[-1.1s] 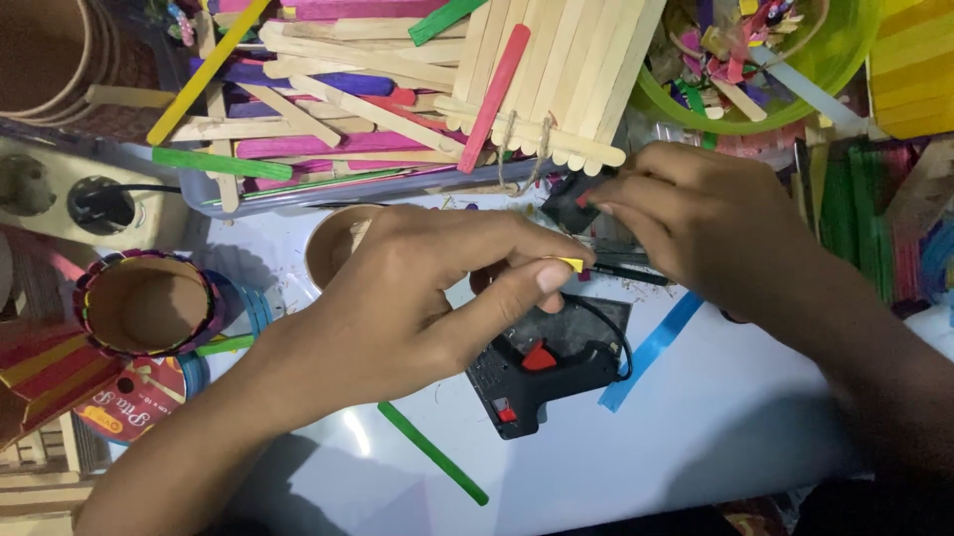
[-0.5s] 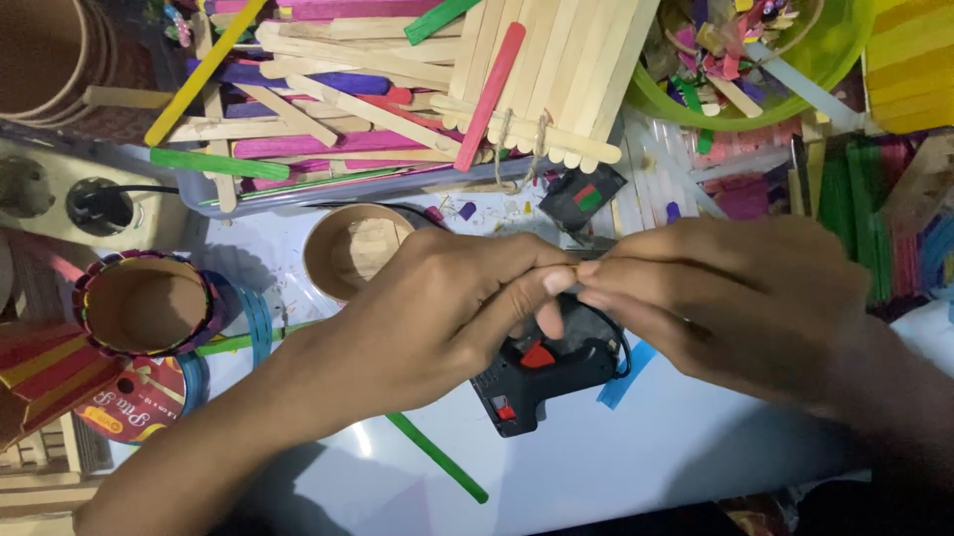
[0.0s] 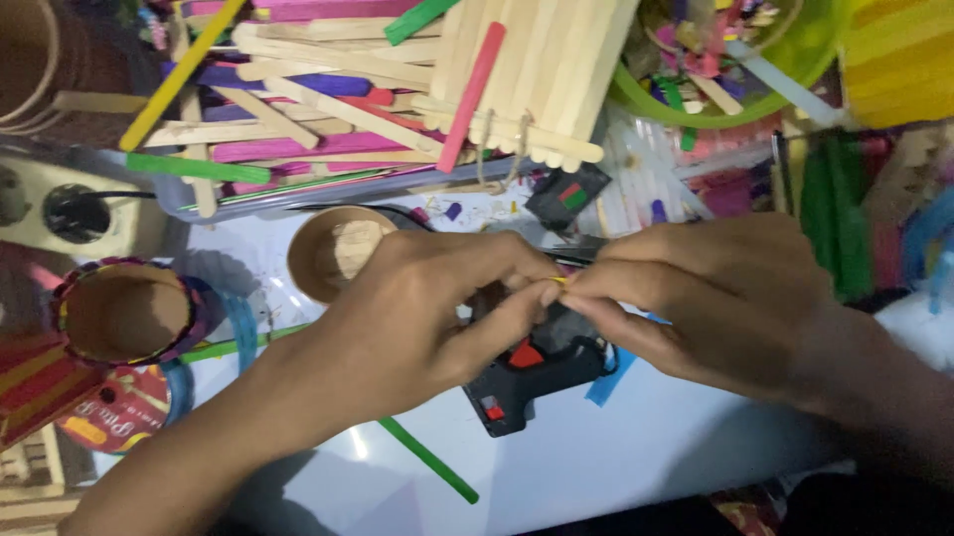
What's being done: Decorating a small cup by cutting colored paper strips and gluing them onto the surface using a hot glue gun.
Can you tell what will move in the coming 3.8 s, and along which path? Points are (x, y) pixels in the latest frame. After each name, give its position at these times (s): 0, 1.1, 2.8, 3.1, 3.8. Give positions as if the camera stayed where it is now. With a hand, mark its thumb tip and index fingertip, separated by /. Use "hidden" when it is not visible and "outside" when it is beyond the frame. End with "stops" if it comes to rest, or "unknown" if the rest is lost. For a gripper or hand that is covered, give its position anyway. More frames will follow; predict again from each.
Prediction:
small yellow strip piece: (559, 280) (542, 291) (429, 205) (434, 212) (439, 217)
black and red scissors: hidden (660, 266) (674, 305) stops
green craft stick: (419, 18) (419, 18) (427, 55) (480, 41) (480, 41)
slim utility knife: hidden hidden hidden (808, 326) (732, 245)
left hand: (551, 296)/(562, 294) (530, 298)/(519, 303) (404, 200)/(402, 203) (403, 209)/(404, 212) (412, 215)/(412, 213)
right hand: (580, 313)/(583, 280) (723, 286)/(726, 248) (482, 45)/(452, 5) unknown

